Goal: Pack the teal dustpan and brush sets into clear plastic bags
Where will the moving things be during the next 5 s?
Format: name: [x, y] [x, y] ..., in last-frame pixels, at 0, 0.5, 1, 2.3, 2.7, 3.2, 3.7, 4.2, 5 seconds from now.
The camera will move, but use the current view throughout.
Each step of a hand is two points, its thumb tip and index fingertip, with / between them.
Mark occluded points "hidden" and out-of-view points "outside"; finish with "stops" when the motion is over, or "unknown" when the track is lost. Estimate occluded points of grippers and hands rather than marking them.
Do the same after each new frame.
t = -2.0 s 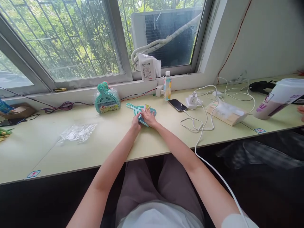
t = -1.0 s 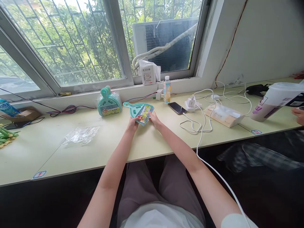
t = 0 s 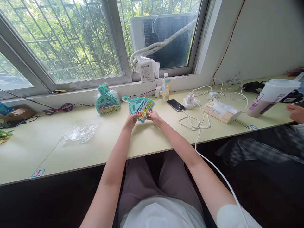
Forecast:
teal dustpan and brush set: [141, 108] [146, 108] [148, 109] [142, 115] [139, 117] [140, 114] [140, 110] [145, 106] [140, 106]
colorful paper label: [144, 111] [149, 110] [151, 110] [146, 115] [143, 116] [144, 114] [144, 111] [148, 109] [144, 109]
clear plastic bag: [79, 134] [79, 134] [120, 118] [114, 120] [115, 117] [124, 107] [124, 102] [135, 104] [138, 101]
left hand: [140, 115]/[139, 108] [116, 121]/[107, 118] [132, 122]/[137, 122] [122, 118]/[124, 118] [114, 115]/[115, 115] [128, 110]/[130, 109] [123, 109]/[127, 107] [139, 113]/[144, 113] [135, 110]/[139, 109]
right hand: [145, 111]/[146, 110] [150, 111]/[150, 110] [152, 112]/[152, 110] [147, 116]/[146, 114] [144, 117]/[143, 115] [145, 115]/[145, 113] [146, 112]/[146, 110] [148, 110]/[149, 109] [143, 110]/[145, 109]

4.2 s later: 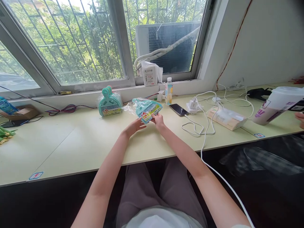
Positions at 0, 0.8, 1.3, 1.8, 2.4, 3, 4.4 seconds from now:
teal dustpan and brush set: [148, 110] [143, 109] [147, 107] [141, 108] [139, 111] [140, 111] [145, 108]
colorful paper label: [151, 113] [146, 112] [150, 111] [146, 112] [145, 115] [146, 113] [149, 112]
clear plastic bag: [138, 107] [141, 105] [144, 104] [138, 106] [137, 110] [139, 110] [142, 105]
left hand: [141, 117]/[146, 117] [138, 114]/[142, 113] [133, 111]/[125, 106] [141, 117]/[141, 112] [142, 117]/[143, 115] [148, 119]/[149, 112] [147, 116]/[140, 105]
right hand: [151, 114]/[152, 112] [145, 114]/[148, 112] [150, 113]/[151, 110] [146, 116]/[146, 113] [145, 117]/[145, 114] [144, 116]/[145, 114] [147, 113]/[149, 112]

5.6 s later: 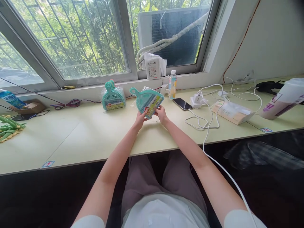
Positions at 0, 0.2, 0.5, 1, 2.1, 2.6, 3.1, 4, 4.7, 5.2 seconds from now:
teal dustpan and brush set: [149, 101] [148, 102] [139, 104] [145, 108] [150, 105] [146, 109] [148, 104] [153, 98] stops
colorful paper label: [152, 106] [152, 107] [142, 107] [147, 112] [151, 111] [147, 114] [148, 107] [153, 100] stops
clear plastic bag: [149, 101] [148, 101] [138, 104] [144, 108] [150, 105] [146, 109] [148, 104] [153, 98] stops
teal dustpan: [114, 99] [114, 99] [114, 99] [114, 99] [114, 99] [114, 99] [114, 99] [113, 100] [138, 104] [145, 104]
teal hand brush: [114, 98] [114, 98] [114, 98] [114, 98] [114, 98] [114, 98] [114, 98] [113, 99] [137, 103] [143, 103]
colorful paper label: [115, 105] [115, 105] [115, 105] [115, 105] [115, 105] [115, 105] [115, 105] [115, 106] [142, 108] [148, 108]
clear plastic bag: [114, 99] [114, 99] [114, 99] [114, 99] [114, 99] [114, 99] [114, 99] [113, 100] [137, 104] [144, 103]
left hand: [149, 111]/[147, 108] [148, 111]/[145, 107] [137, 110]/[137, 106] [140, 114]/[142, 111] [143, 112]/[139, 106] [138, 115]/[136, 110] [136, 116]/[135, 113] [111, 109]/[104, 107] [136, 110]/[138, 109] [141, 109]/[144, 107]
right hand: [154, 107]/[155, 106] [153, 107]/[154, 106] [159, 107]/[158, 102] [156, 105]/[156, 106] [161, 109]/[162, 106] [154, 115]/[157, 107] [153, 104]/[158, 100] [143, 117]/[141, 113] [144, 112]/[143, 115] [151, 106]/[152, 108]

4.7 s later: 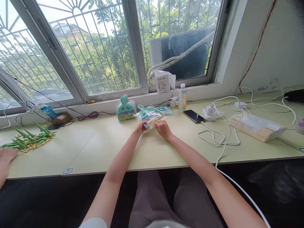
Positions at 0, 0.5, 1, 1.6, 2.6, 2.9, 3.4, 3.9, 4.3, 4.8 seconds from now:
teal dustpan: [149, 117] [155, 117] [158, 115] [157, 114] [160, 116] [159, 116] [154, 121] [163, 127] stops
teal hand brush: [148, 115] [154, 116] [157, 115] [156, 115] [160, 116] [158, 116] [153, 121] [162, 125] [159, 123] [162, 123]
colorful paper label: [153, 120] [158, 120] [163, 119] [161, 119] [168, 116] [168, 117] [183, 114] [209, 125] stops
clear plastic bag: [148, 117] [154, 116] [157, 115] [155, 114] [119, 120] [119, 131] stops
left hand: [147, 122]/[149, 120] [151, 122]/[155, 119] [153, 125]/[153, 118] [151, 121]/[149, 115] [121, 126]/[118, 125] [144, 119]/[141, 114] [144, 120]/[147, 120] [153, 120]/[156, 123] [155, 120]/[155, 117] [154, 120]/[155, 116]
right hand: [155, 124]/[154, 127] [161, 118]/[162, 120] unknown

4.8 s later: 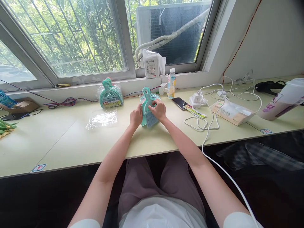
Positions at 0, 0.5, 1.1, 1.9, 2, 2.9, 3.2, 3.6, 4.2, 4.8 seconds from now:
teal dustpan: [149, 114] [135, 109] [141, 115] [153, 112] [153, 112] [159, 115] [159, 116] [159, 116] [154, 114] [140, 107]
teal hand brush: [150, 110] [168, 99] [168, 116] [152, 112] [152, 112] [158, 115] [158, 116] [158, 116] [153, 113] [140, 106]
left hand: [142, 107]/[142, 103] [124, 107]/[127, 107] [128, 111]/[127, 114] [145, 114]/[141, 107] [144, 116]/[140, 109] [147, 120]/[149, 116] [146, 120]/[150, 118] [145, 122]/[149, 121] [143, 108]/[142, 105] [138, 111]/[133, 107]
right hand: [149, 105]/[150, 105] [164, 94]/[164, 97] [164, 111]/[168, 109] [155, 113]/[155, 113] [154, 113]/[155, 113] [155, 116]/[154, 114] [155, 117]/[154, 115] [155, 118]/[154, 116] [147, 109]/[151, 109] [196, 115]/[196, 112]

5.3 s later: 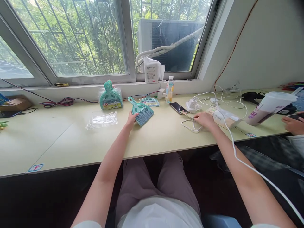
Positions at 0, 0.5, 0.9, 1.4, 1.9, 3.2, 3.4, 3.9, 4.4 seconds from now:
colorful paper label: [189, 115] [146, 111] [144, 116] [147, 116] [148, 114] [149, 113] [150, 112] [150, 115] [148, 116]
clear plastic bag: [102, 120] [102, 120] [102, 120] [102, 120] [102, 120] [102, 120] [105, 121] [119, 116] [116, 120]
left hand: [139, 114]/[136, 111] [138, 113]/[137, 112] [140, 115]/[139, 113] [141, 118]/[139, 112] [143, 116]/[141, 109] [125, 111]/[125, 110] [123, 117]/[123, 115] [124, 115]/[126, 117] [125, 119]/[122, 115]
right hand: [196, 119]/[195, 119] [148, 111]/[147, 113] [151, 113]/[149, 114] [157, 111]/[152, 110] [148, 114]/[150, 112] [149, 115]/[152, 112] [150, 114]/[153, 112] [151, 116]/[153, 112] [150, 117]/[152, 113]

